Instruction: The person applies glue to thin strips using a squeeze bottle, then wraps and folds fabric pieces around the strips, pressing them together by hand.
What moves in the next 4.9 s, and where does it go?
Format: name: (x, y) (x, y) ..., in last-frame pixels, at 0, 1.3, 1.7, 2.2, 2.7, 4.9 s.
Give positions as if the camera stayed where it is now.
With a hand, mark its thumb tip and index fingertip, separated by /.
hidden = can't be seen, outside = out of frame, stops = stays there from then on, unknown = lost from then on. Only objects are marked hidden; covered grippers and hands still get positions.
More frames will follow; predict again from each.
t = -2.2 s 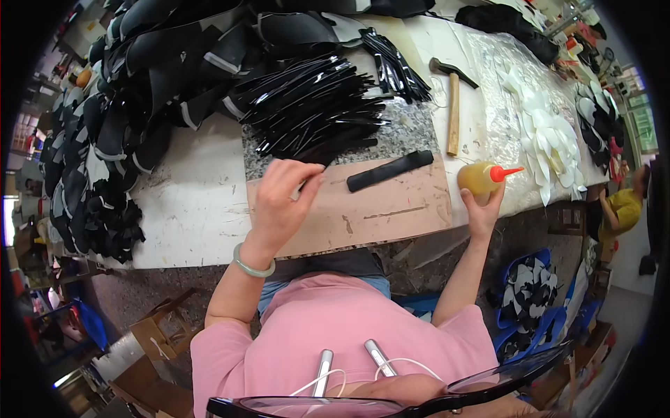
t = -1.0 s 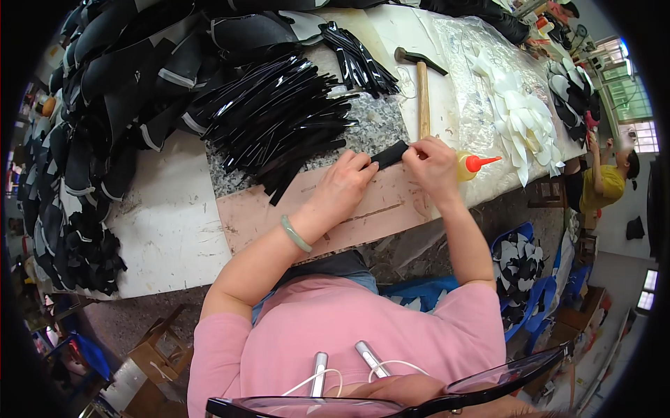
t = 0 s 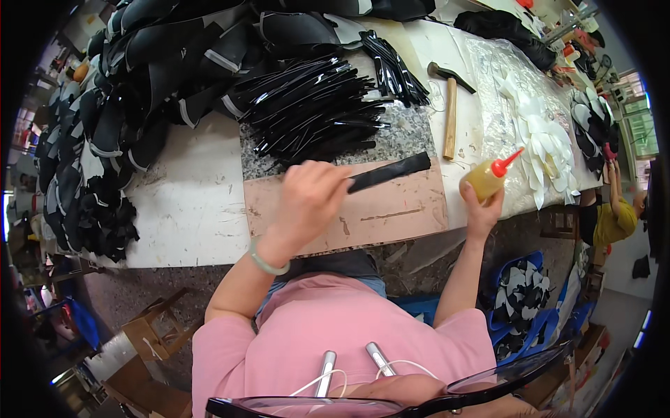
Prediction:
glue squeeze bottle with red nozzle: (486, 179) (473, 199) (498, 222) (414, 238) (372, 267) (407, 252)
thin black strip: hidden hidden (342, 189) (339, 232) (342, 233) hidden
left hand: (345, 186)/(350, 171) (283, 126)/(283, 114) (285, 213)/(290, 205) (303, 262)/(307, 250) (307, 267)/(312, 251) unknown
right hand: (469, 185)/(494, 172) (479, 229)/(507, 185) (523, 264)/(530, 194) (460, 253)/(448, 211) (401, 287)/(422, 234) (429, 263)/(449, 231)

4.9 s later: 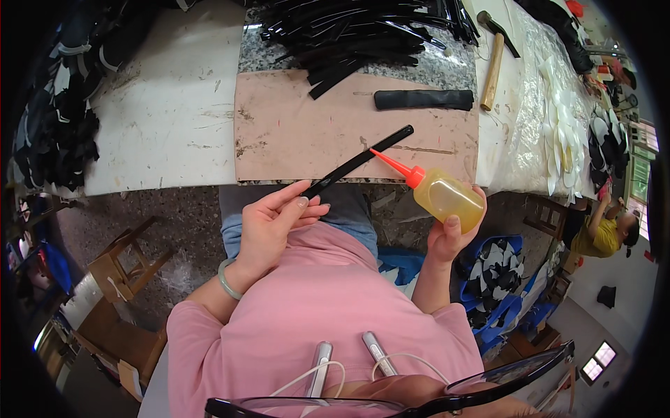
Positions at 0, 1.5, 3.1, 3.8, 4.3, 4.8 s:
glue squeeze bottle with red nozzle: (445, 198) (426, 211) (482, 173) (482, 186) (399, 212) (415, 203)
thin black strip: hidden hidden hidden (352, 89) (333, 163) (331, 168)
right hand: (455, 217)/(476, 186) (430, 236)/(458, 195) (509, 203)/(494, 161) (509, 216)/(494, 169) (411, 242)/(434, 178) (419, 231)/(450, 179)

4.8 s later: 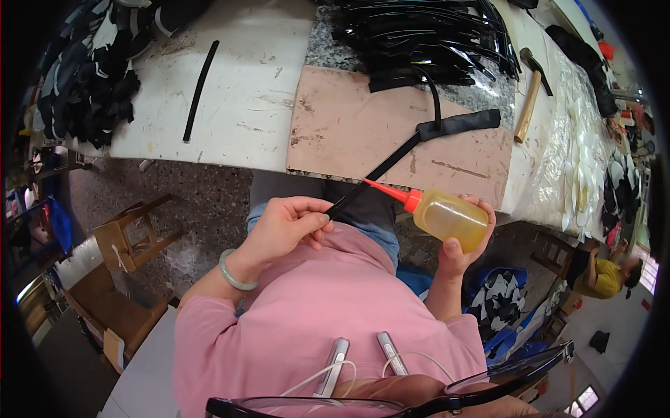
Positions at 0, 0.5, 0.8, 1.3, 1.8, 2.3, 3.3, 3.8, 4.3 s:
glue squeeze bottle with red nozzle: (448, 217) (473, 206) (467, 214) (437, 224) (476, 206) (466, 213) (422, 234) (472, 211) (492, 186)
thin black strip: (375, 173) (359, 186) (360, 187) (365, 183) (361, 186) (364, 183) (365, 180) (278, 141) (163, 105)
left hand: (323, 216)/(331, 209) (302, 224)/(312, 219) (304, 225)/(314, 219) (307, 223)/(317, 217) (307, 223)/(315, 217) (308, 222)/(318, 215) (313, 221)/(322, 211) (228, 204)/(236, 181) (155, 150)/(152, 143)
right hand: (450, 243)/(481, 201) (474, 228)/(507, 201) (466, 235)/(503, 205) (438, 250)/(478, 206) (474, 227)/(511, 202) (468, 233)/(505, 203) (427, 261)/(461, 206) (500, 236)/(488, 182) (516, 199)/(477, 153)

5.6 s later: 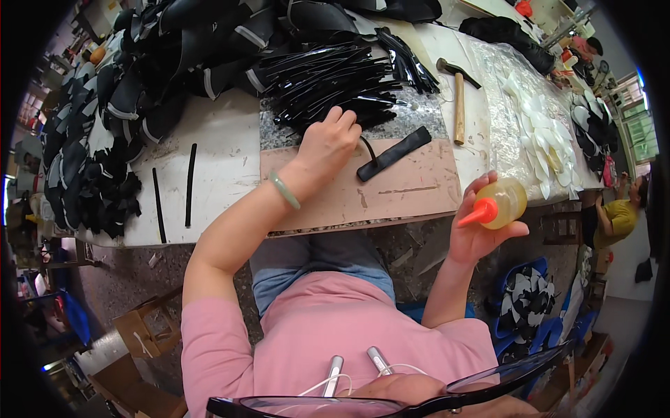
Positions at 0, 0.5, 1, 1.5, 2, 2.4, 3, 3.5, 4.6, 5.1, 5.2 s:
glue squeeze bottle with red nozzle: (499, 204) (500, 224) (461, 220) (455, 219) (455, 221) (427, 228) (396, 239) (463, 219) (493, 225) (401, 234) (391, 237)
thin black strip: hidden (366, 208) (363, 210) (345, 221) (347, 222) (344, 222) (350, 221) (345, 223) (230, 182) stops
thin black strip: hidden (367, 145) (367, 145) (367, 145) (367, 145) (367, 145) (367, 145) (367, 145) (366, 152) (334, 216) (335, 215)
left hand: (344, 141)/(356, 131) (363, 214)/(359, 208) (360, 222)/(357, 214) (294, 250)/(295, 238) (300, 255)/(308, 255) (302, 251)/(310, 253) (310, 254)/(318, 252) (303, 254)/(310, 249) (340, 179)/(334, 169) (298, 252)/(301, 244) (300, 252)/(304, 243)
right hand: (524, 236)/(499, 178) (511, 267)/(506, 198) (452, 233)/(471, 195) (439, 228)/(466, 193) (440, 232)/(465, 196) (415, 244)/(434, 198) (386, 270)/(407, 208) (451, 229)/(474, 195) (505, 249)/(493, 201) (401, 269)/(406, 201) (388, 274)/(396, 205)

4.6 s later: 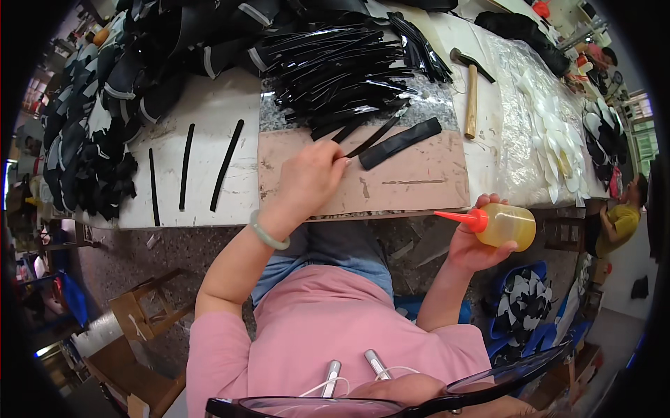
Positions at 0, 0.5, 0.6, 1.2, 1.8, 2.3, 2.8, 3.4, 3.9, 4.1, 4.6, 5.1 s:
glue squeeze bottle with red nozzle: (502, 226) (406, 228) (395, 231) (419, 211) (410, 228) (420, 215) (436, 201) (428, 205) (383, 240) (422, 205) (465, 191) (499, 216)
wide black fabric piece: (401, 143) (401, 143) (401, 143) (401, 143) (408, 135) (434, 113) stops
thin black strip: (373, 138) (336, 204) (336, 202) (330, 210) (326, 209) (326, 209) (327, 210) (326, 209) (327, 208) (270, 186) (246, 175) (246, 175)
thin black strip: hidden hidden hidden hidden hidden (345, 130) (345, 130) (345, 130) (345, 130) (345, 130) (345, 130) (357, 122)
thin black strip: (354, 125) (354, 125) (354, 125) (354, 125) (385, 154) hidden hidden hidden hidden hidden hidden hidden
left hand: (344, 165)/(338, 154) (295, 240)/(299, 231) (297, 240)/(302, 230) (285, 249)/(292, 240) (349, 135)/(365, 128) (276, 228)/(279, 230) (285, 253)/(299, 255) (283, 249)/(296, 254) (289, 249)/(297, 252) (250, 237)/(258, 234) (216, 226)/(227, 240) (332, 147)/(331, 140)
right hand: (513, 252)/(503, 200) (403, 266)/(413, 193) (389, 270)/(403, 196) (404, 233)/(428, 179) (380, 249)/(425, 199) (393, 237)/(433, 185) (408, 215)/(452, 172) (400, 226)/(441, 178) (370, 268)/(399, 207) (433, 225)/(421, 176) (486, 211)/(464, 166) (514, 240)/(497, 191)

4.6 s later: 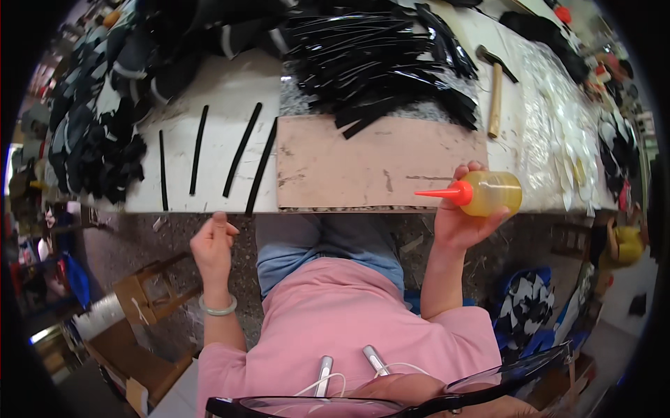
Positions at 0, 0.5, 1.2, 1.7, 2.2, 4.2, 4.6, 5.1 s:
glue squeeze bottle with red nozzle: (487, 193) (518, 221) (446, 224) (457, 214) (483, 186) (492, 184) (493, 189) (505, 217)
thin black strip: (370, 120) (381, 114) (376, 194) (374, 199) (372, 202) (212, 153) (222, 144) (222, 144)
left hand: (227, 216)/(238, 230) (353, 138)/(352, 131) (340, 240)/(346, 228) (339, 244)/(348, 232) (338, 246)/(345, 233) (206, 196)/(208, 184) (247, 170)/(240, 155) (348, 125)/(354, 113)
right hand: (507, 216)/(487, 167) (530, 246)/(518, 195) (443, 256)/(455, 187) (442, 236)/(468, 182) (470, 192)/(493, 160) (510, 203)/(493, 159) (511, 211)/(492, 165) (516, 242)/(506, 191)

